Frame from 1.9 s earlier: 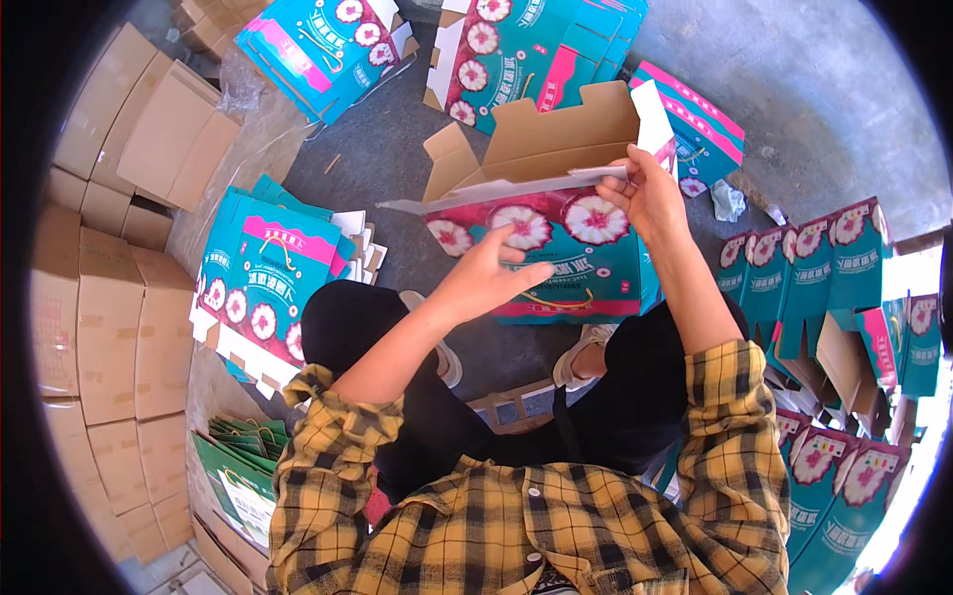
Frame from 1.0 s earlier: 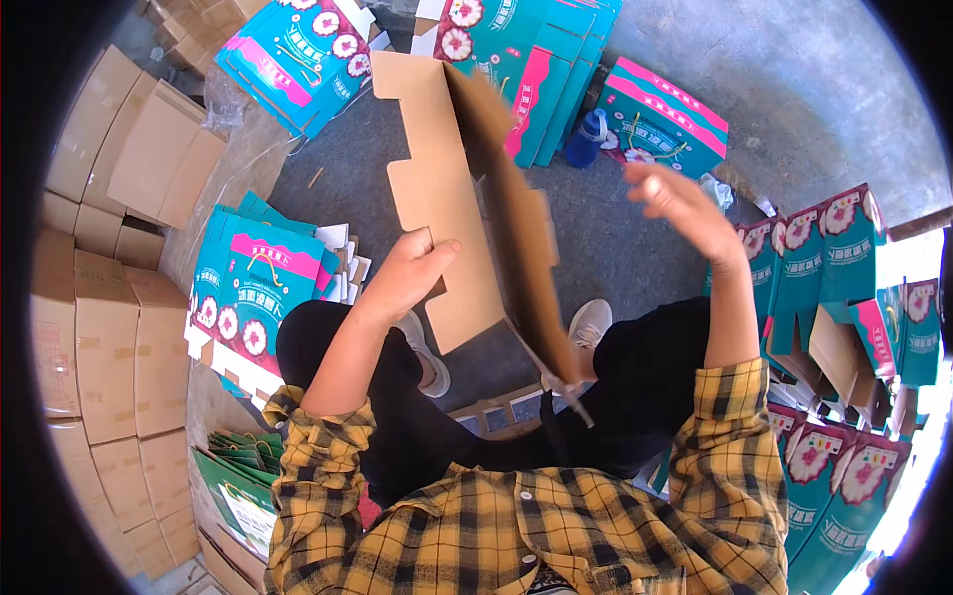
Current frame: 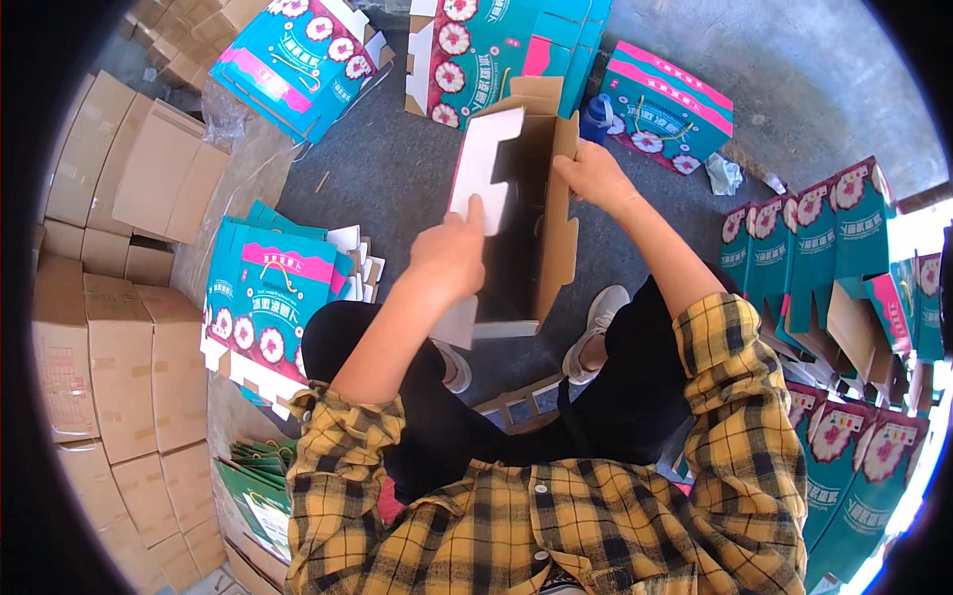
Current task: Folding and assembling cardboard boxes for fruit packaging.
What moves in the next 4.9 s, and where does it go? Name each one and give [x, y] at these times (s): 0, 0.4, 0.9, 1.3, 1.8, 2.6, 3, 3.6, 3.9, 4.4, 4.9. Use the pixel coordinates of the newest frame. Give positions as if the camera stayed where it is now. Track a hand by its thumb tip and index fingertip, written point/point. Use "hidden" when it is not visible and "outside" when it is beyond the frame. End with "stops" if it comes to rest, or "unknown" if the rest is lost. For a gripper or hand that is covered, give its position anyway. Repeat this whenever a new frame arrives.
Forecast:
teal and pink fruit box: [514, 216] [518, 220] [510, 231] [513, 235] [511, 222] [506, 251] [500, 254] [509, 252] [512, 254] [509, 283] [485, 190]
left hand: [465, 261]/[465, 195] [474, 254]/[474, 193] [488, 261]/[482, 204] [490, 259]/[478, 235] [534, 346]/[512, 298] [497, 355]/[504, 323] [488, 322]/[439, 290] [514, 335]/[490, 292] [506, 332]/[481, 295] [405, 309]/[428, 296] [411, 303]/[404, 275]
right hand: [557, 155]/[561, 162] [565, 145]/[578, 129] [515, 372]/[522, 356] [518, 305]/[525, 290] [521, 289]/[519, 280] [589, 165]/[593, 190] [565, 196]/[559, 159] [568, 271]/[544, 226] [561, 261]/[552, 221] [587, 141]/[583, 172] [655, 117]/[619, 149]

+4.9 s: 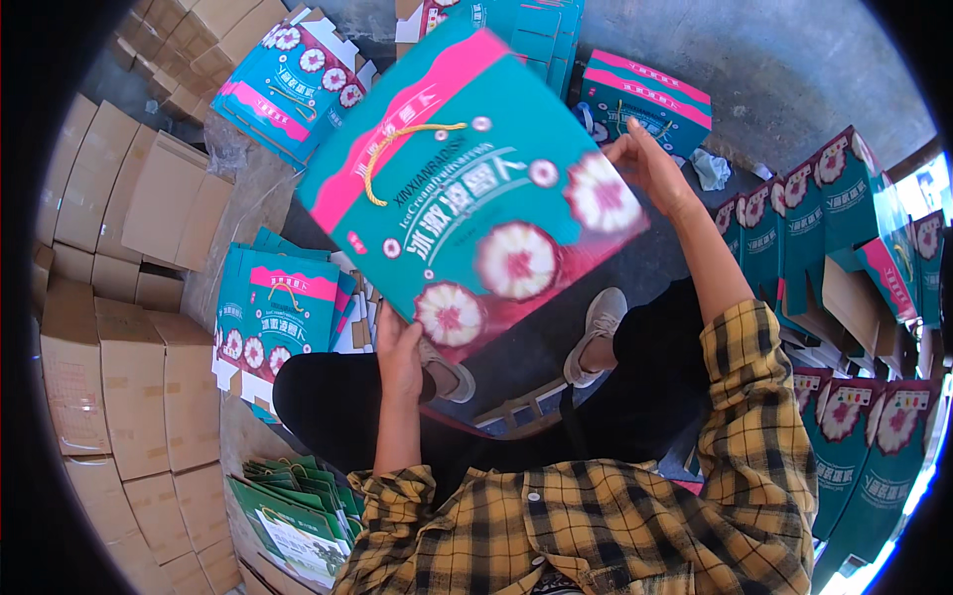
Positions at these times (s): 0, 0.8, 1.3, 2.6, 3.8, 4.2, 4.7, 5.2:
teal and pink fruit box: [474, 201] [512, 266] [495, 270] [505, 274] stops
left hand: [410, 312]/[404, 287] [411, 309]/[416, 301] [440, 302]/[430, 299] [423, 305]/[413, 296] [460, 314]/[402, 288] [459, 316]/[402, 287] [459, 313]/[421, 290] [459, 313]/[449, 306]
right hand: [628, 117]/[598, 152] [579, 196]/[579, 204] [559, 219]/[558, 219] [568, 238]/[552, 193] [554, 245]/[542, 203] [577, 225]/[593, 220] [577, 254]/[601, 234] [574, 253]/[591, 238]

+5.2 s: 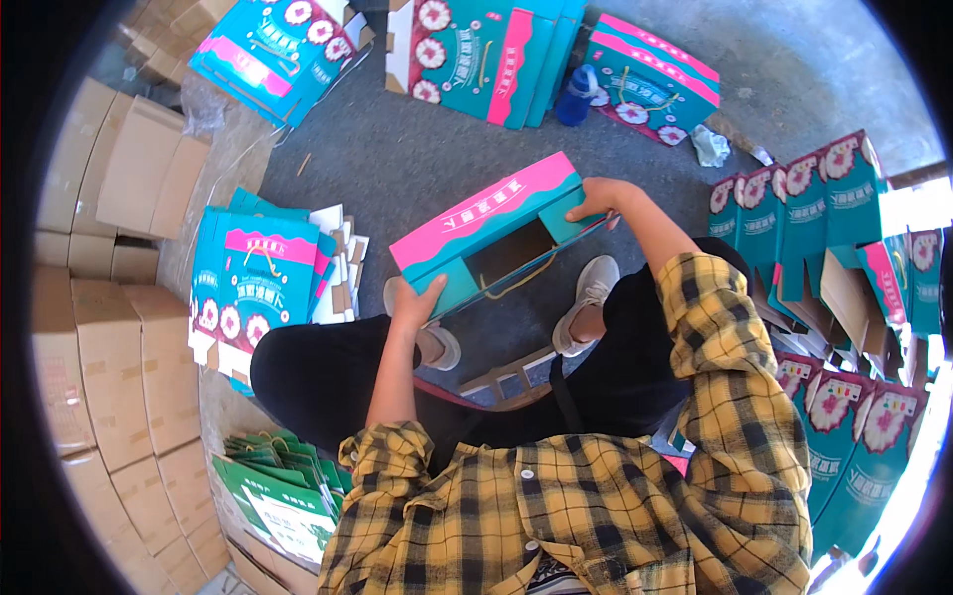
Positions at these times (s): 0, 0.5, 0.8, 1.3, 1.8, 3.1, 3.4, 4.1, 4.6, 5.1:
teal and pink fruit box: [499, 235] [519, 213] [555, 170] [875, 195] [918, 253] hidden hidden hidden hidden hidden
teal and pink fruit box: [253, 287] [253, 287] [253, 287] [253, 287] [253, 287] [253, 287] [253, 287] [247, 292] [212, 284] [253, 153]
left hand: [445, 274]/[435, 266] [448, 258]/[425, 247] [460, 228]/[430, 209] [768, 140]/[756, 67] [865, 209]/[883, 168] [339, 302]/[326, 279] [314, 342]/[321, 336] [266, 348]/[281, 340] [244, 317]/[245, 317] [208, 258]/[200, 251]
right hand: [570, 215]/[588, 201] [587, 197]/[604, 174] [643, 158]/[666, 118] [883, 271]/[901, 272] [911, 304]/[932, 329] [605, 240]/[596, 207] [609, 215]/[599, 188] [624, 213]/[617, 187] [621, 211]/[615, 185] [622, 218]/[621, 191]

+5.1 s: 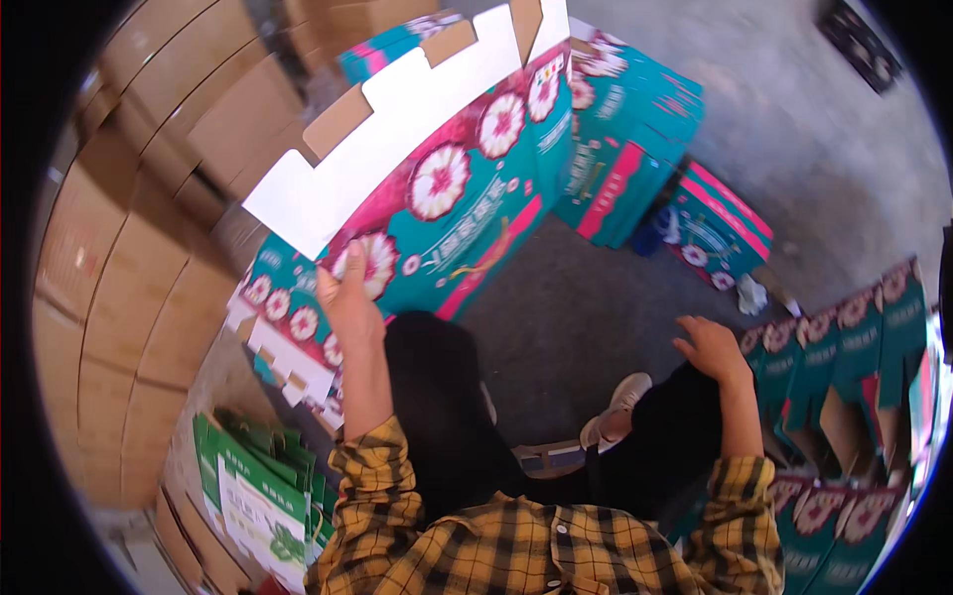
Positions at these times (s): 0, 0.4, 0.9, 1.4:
teal and pink fruit box: [432, 178] [563, 239] [555, 308] [597, 307]
left hand: [352, 240]/[342, 230] [425, 199]/[424, 179] [440, 226]/[445, 205] [549, 288]/[540, 226]
right hand: [679, 340]/[683, 319] [735, 281]/[757, 250] [670, 335]/[669, 315] [633, 326]/[627, 322]

